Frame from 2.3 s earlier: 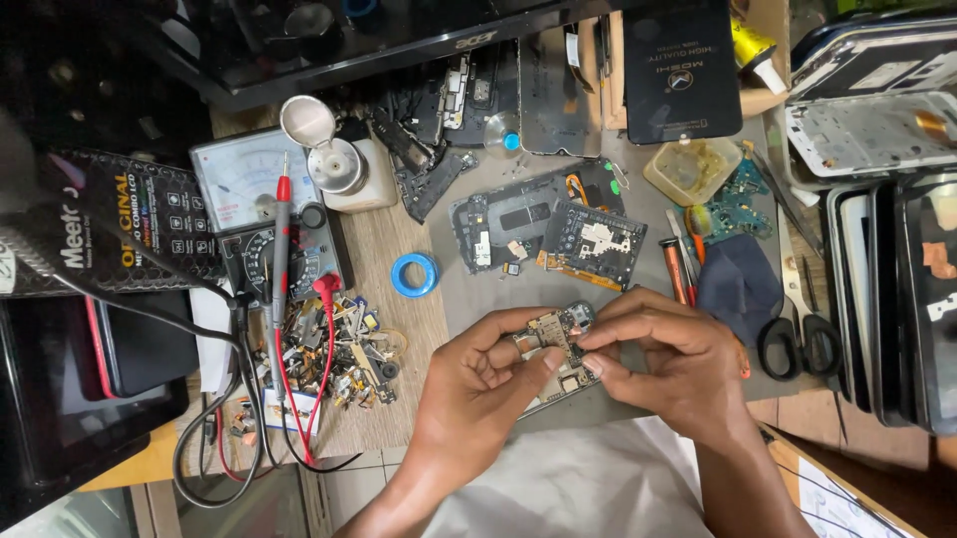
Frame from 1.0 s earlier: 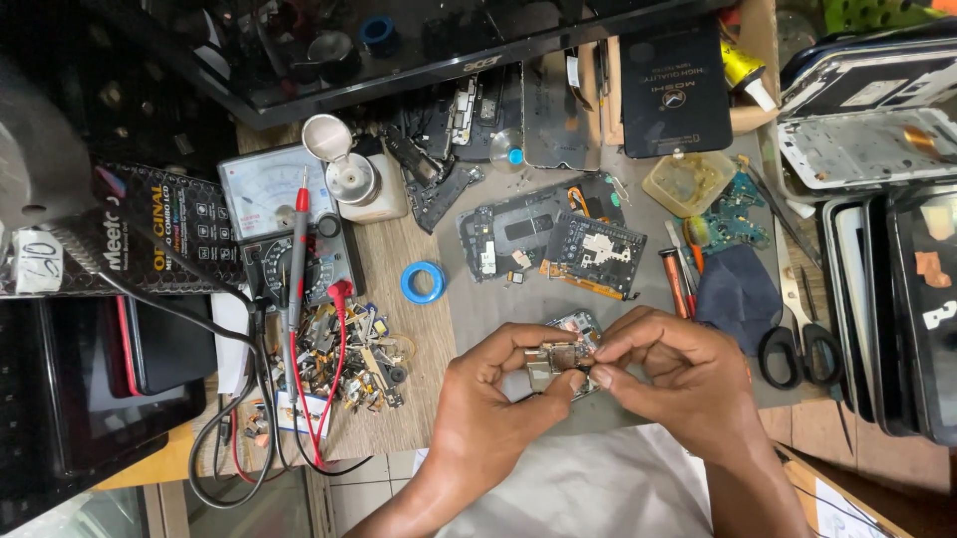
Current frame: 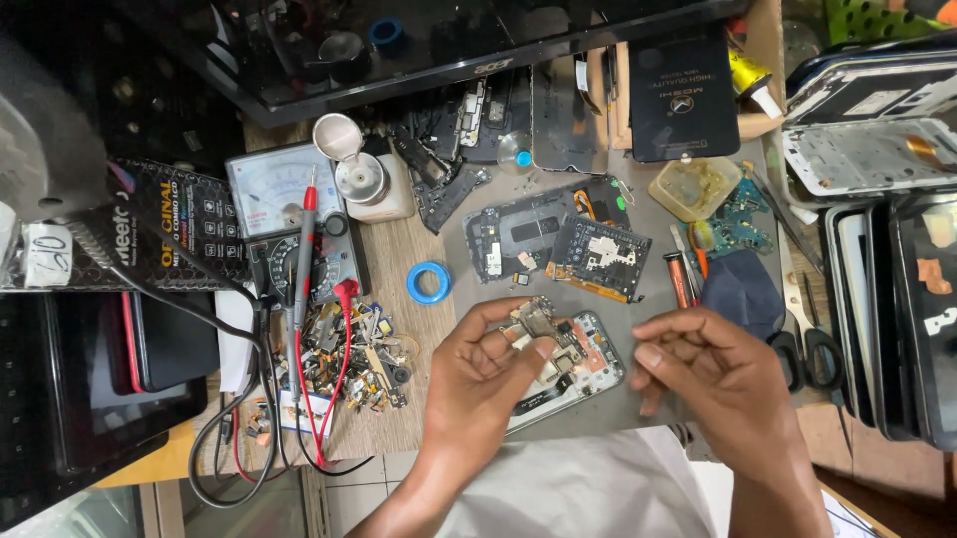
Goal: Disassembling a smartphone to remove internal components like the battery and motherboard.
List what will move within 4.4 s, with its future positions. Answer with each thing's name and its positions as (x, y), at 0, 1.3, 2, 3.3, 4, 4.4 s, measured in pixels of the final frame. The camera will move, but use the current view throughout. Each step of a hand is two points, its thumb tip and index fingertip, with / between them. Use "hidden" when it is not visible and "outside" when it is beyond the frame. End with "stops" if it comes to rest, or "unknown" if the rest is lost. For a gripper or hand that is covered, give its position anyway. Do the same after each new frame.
smartphone motherboard: (541, 335) (648, 349) (659, 351) (673, 349) stops
opened silver smartphone frame: (559, 383) (551, 372) (550, 391) (556, 400) stops
left hand: (546, 345)/(532, 305) (544, 384)/(515, 387) (548, 391)/(585, 339) (559, 382)/(599, 350) (545, 380)/(577, 361) (546, 379)/(569, 358)
right hand: (644, 358)/(636, 338) (689, 359)/(689, 348) (703, 359)/(694, 333) (722, 356)/(707, 327) (719, 360)/(700, 330) (715, 361)/(699, 338)

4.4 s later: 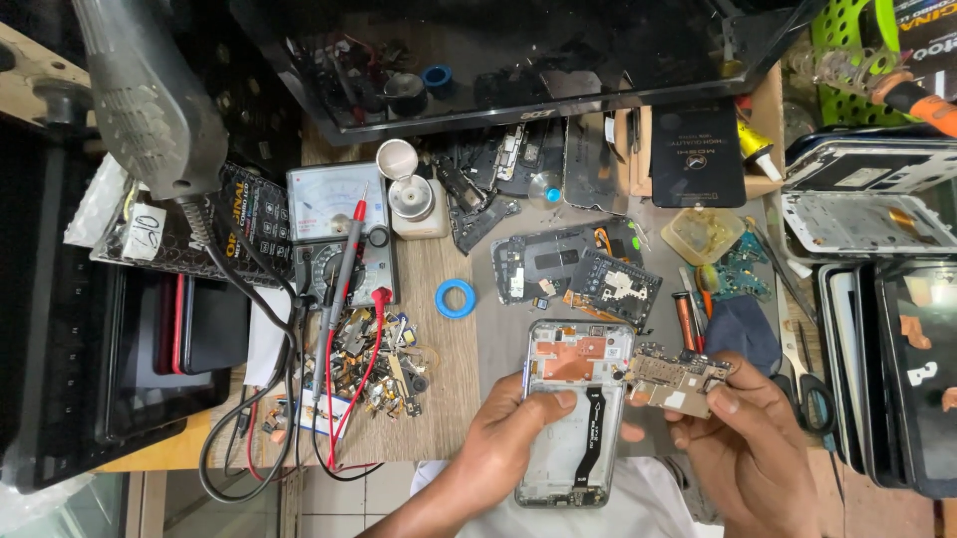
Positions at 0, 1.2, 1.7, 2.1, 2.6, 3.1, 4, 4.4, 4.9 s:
smartphone motherboard: (674, 381) (670, 378) (667, 378) (658, 378) (636, 357) (599, 356) (567, 348) (571, 356) (572, 357)
opened silver smartphone frame: (573, 412) (570, 410) (552, 399) (551, 396) (550, 370) (556, 373) (556, 381) (562, 410) (567, 412)
left hand: (562, 396)/(583, 380) (577, 405)/(618, 400) (567, 375)/(599, 351) (575, 377)/(593, 357) (593, 394)/(581, 351) (601, 408)/(560, 308) (582, 410)/(586, 346) (587, 420)/(599, 352) (597, 421)/(604, 332)
right hand: (719, 393)/(704, 371) (713, 388)/(698, 369) (709, 391)/(697, 366) (700, 391)/(692, 361) (639, 395)/(654, 376) (604, 395)/(619, 386) (545, 388)/(560, 362) (569, 382)/(564, 363) (579, 387)/(583, 341)

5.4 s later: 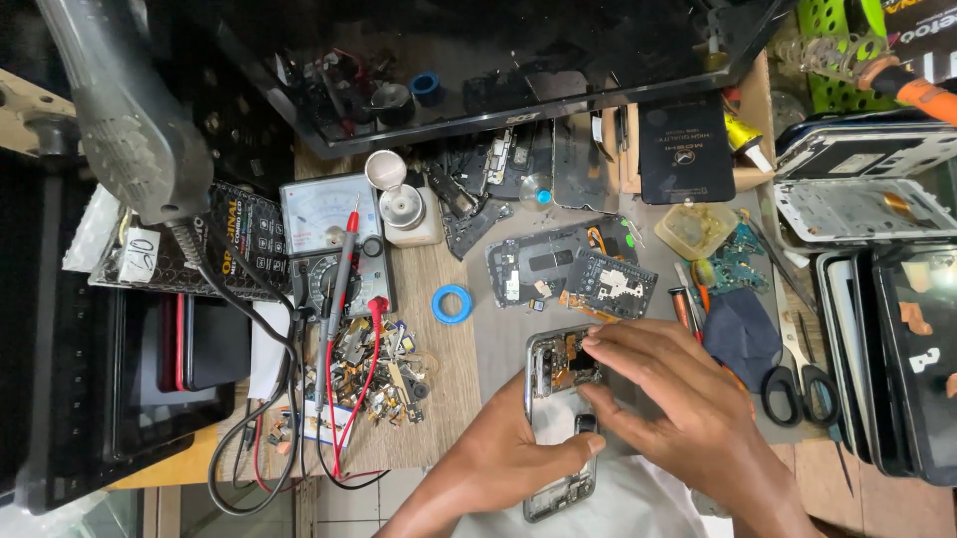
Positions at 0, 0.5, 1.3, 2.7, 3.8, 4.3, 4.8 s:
left hand: (593, 431)/(601, 368) (599, 437)/(597, 342) (611, 449)/(609, 353) (584, 454)/(600, 395) (600, 454)/(607, 376) (623, 495)/(608, 362) (554, 387)/(575, 348)
right hand: (582, 386)/(588, 345) (573, 397)/(575, 345) (573, 399)/(578, 351) (572, 402)/(564, 375) (592, 405)/(583, 390) (578, 405)/(573, 385) (579, 391)/(601, 373)

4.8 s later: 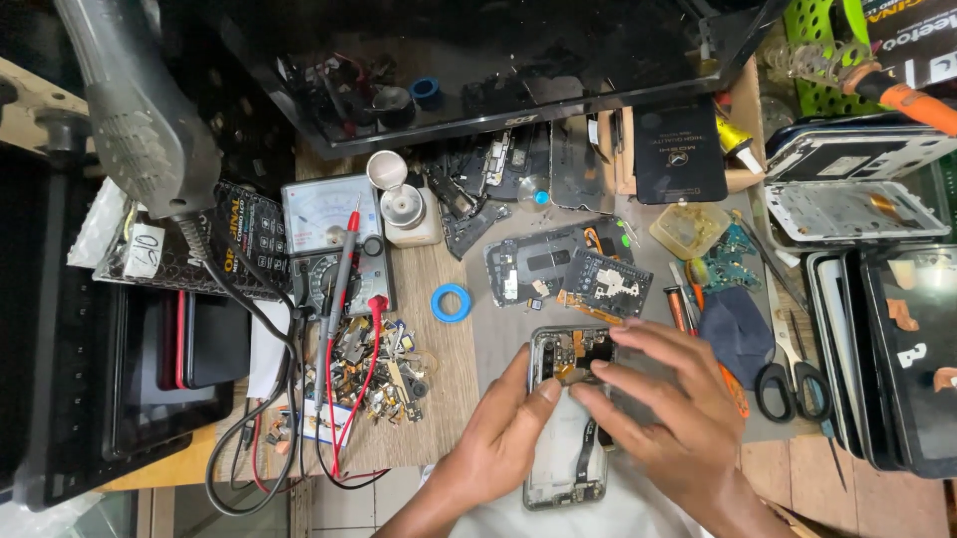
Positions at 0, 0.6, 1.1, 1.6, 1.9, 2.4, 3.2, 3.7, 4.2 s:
left hand: (553, 380)/(573, 343) (580, 393)/(572, 345) (569, 376)/(562, 331) (567, 377)/(528, 295) (564, 376)/(531, 292) (560, 383)/(524, 293) (567, 389)/(528, 299) (568, 386)/(526, 297) (566, 387)/(537, 300)
right hand: (577, 384)/(598, 366) (618, 356)/(620, 318) (596, 388)/(605, 304) (598, 383)/(597, 323) (603, 383)/(598, 321) (595, 379)/(594, 329) (601, 382)/(603, 335) (602, 376)/(607, 337) (601, 384)/(606, 338)

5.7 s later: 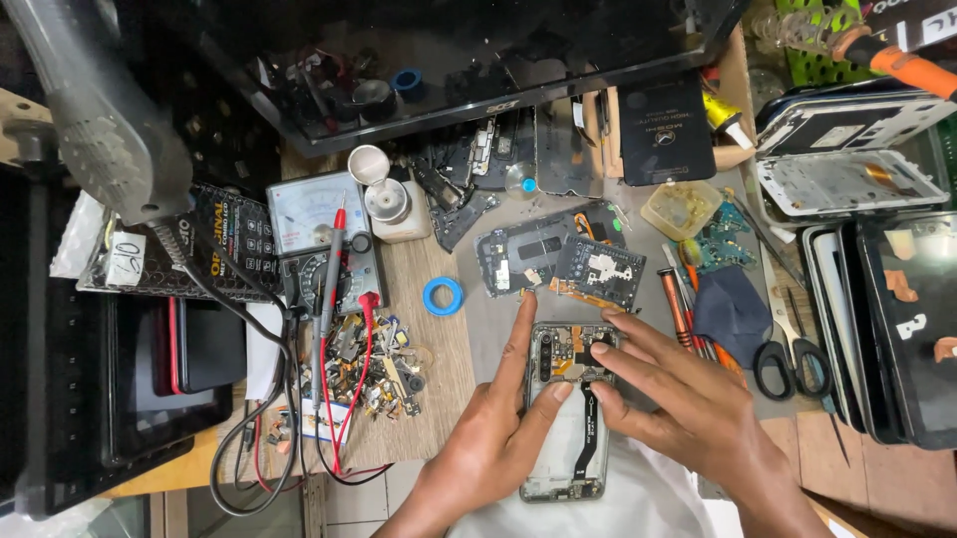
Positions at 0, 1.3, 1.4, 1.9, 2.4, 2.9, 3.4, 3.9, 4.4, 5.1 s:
smartphone motherboard: (573, 354) (536, 309) (537, 310) (539, 305) (544, 308) (549, 319) (572, 338) (587, 341) (588, 342) (597, 367)
opened silver smartphone frame: (568, 412) (542, 364) (543, 365) (546, 364) (552, 369) (554, 379) (565, 394) (578, 393) (576, 397) (550, 376)
left hand: (560, 386)/(529, 296) (533, 349)/(469, 274) (537, 348)/(473, 272) (537, 340)/(474, 265) (542, 345)/(479, 271) (544, 352)/(504, 276) (568, 361)/(540, 285) (552, 358)/(563, 356) (563, 374)/(569, 333) (595, 396)/(569, 321)
right hand: (599, 382)/(598, 347) (560, 371)/(567, 340) (557, 367)/(564, 342) (555, 347)/(563, 335) (564, 374)/(575, 361) (581, 385)/(588, 378) (573, 355)/(573, 292) (590, 342)/(581, 307) (592, 342)/(585, 297) (624, 375)/(618, 323)

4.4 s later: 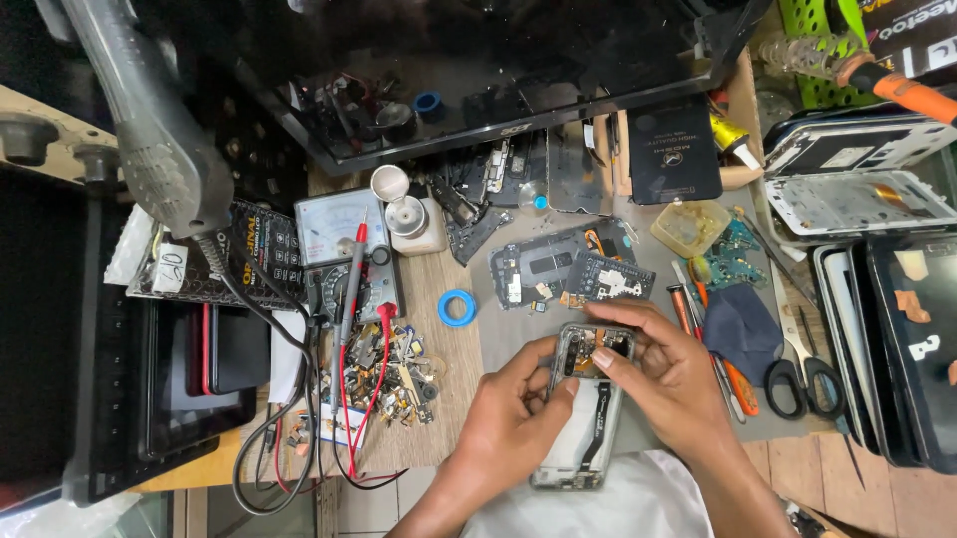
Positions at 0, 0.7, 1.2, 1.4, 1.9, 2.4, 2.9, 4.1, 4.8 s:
smartphone motherboard: (595, 353) (604, 378) (596, 391) stops
opened silver smartphone frame: (583, 407) (558, 387) (543, 393) stops
left hand: (570, 383)/(577, 344) (601, 405)/(577, 332) (578, 436)/(576, 346) (578, 434)/(584, 354) (578, 434)/(581, 356) (578, 433)/(577, 359) (580, 434)/(578, 359) (579, 438)/(579, 360) (574, 441)/(575, 367)
right hand: (599, 352)/(592, 309) (631, 386)/(626, 336) (664, 349)/(649, 323) (683, 354)/(664, 327) (667, 354)/(652, 335) (608, 378)/(598, 350) (604, 375)/(596, 363) (624, 388)/(592, 360) (716, 323)/(699, 309)

